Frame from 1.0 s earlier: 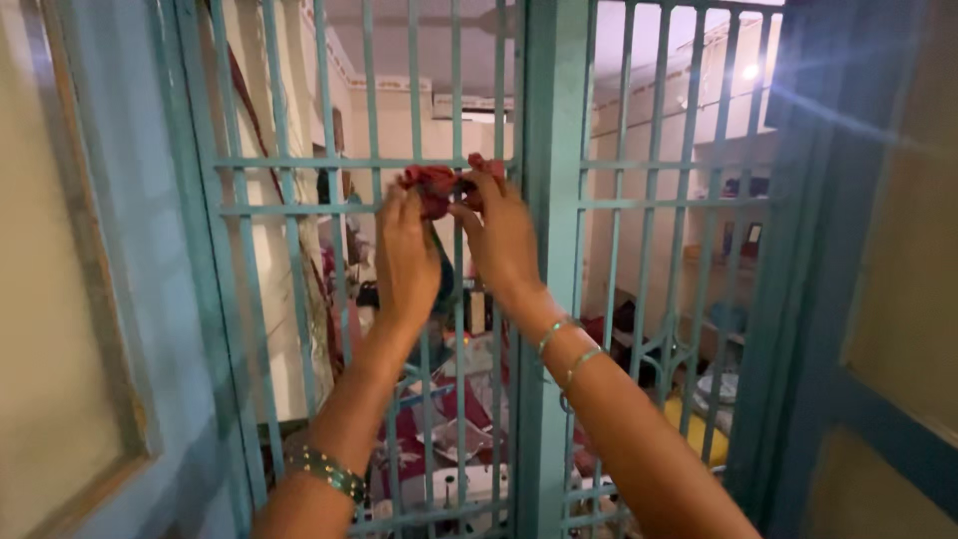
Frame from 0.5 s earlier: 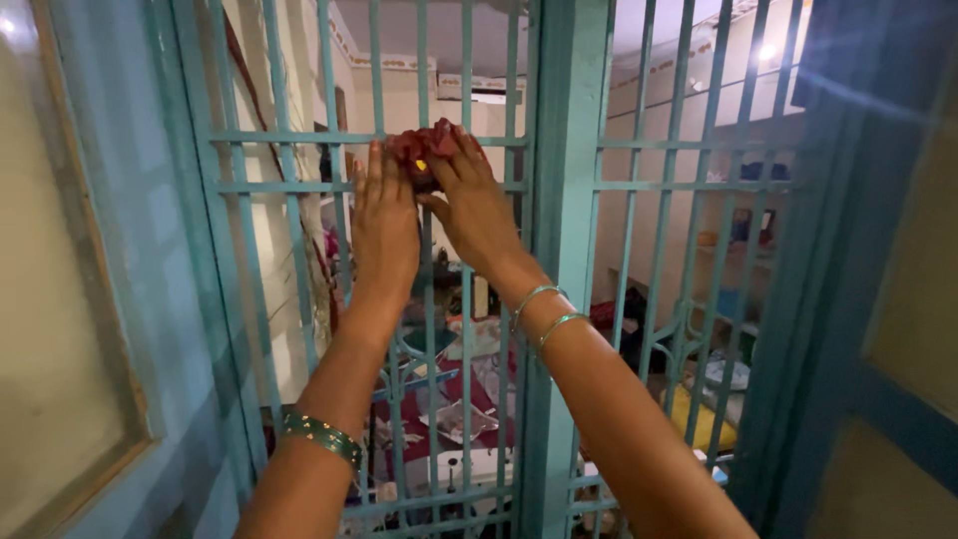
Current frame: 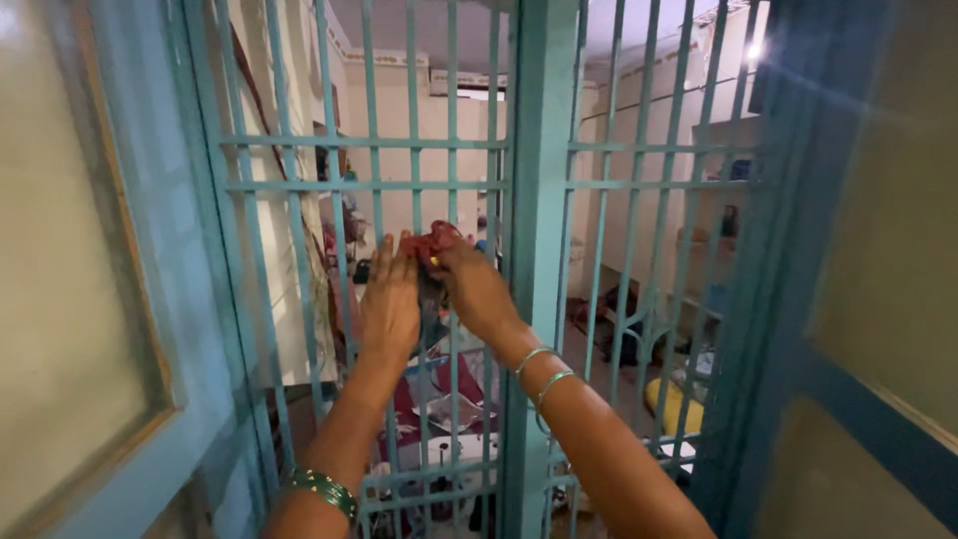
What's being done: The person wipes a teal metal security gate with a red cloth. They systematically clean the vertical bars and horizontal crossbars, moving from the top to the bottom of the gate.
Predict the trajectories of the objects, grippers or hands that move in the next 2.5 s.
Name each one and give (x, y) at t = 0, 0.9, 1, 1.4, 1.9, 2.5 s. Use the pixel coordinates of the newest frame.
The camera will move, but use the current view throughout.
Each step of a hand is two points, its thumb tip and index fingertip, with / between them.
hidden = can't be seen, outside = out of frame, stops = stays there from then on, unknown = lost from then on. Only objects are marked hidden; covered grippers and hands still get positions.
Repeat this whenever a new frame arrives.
red cloth: (430, 247) (455, 308) (437, 292) (428, 258) (538, 165) (525, 355)
left hand: (408, 275)/(408, 235) (419, 330)/(439, 292) (395, 323)/(412, 286) (372, 292)/(394, 250) (534, 177)/(538, 167) (525, 362)/(522, 365)
right hand: (438, 271)/(435, 242) (476, 336)/(452, 306) (448, 334)/(424, 303) (455, 295)/(434, 260) (558, 165)/(541, 123) (550, 368)/(523, 353)

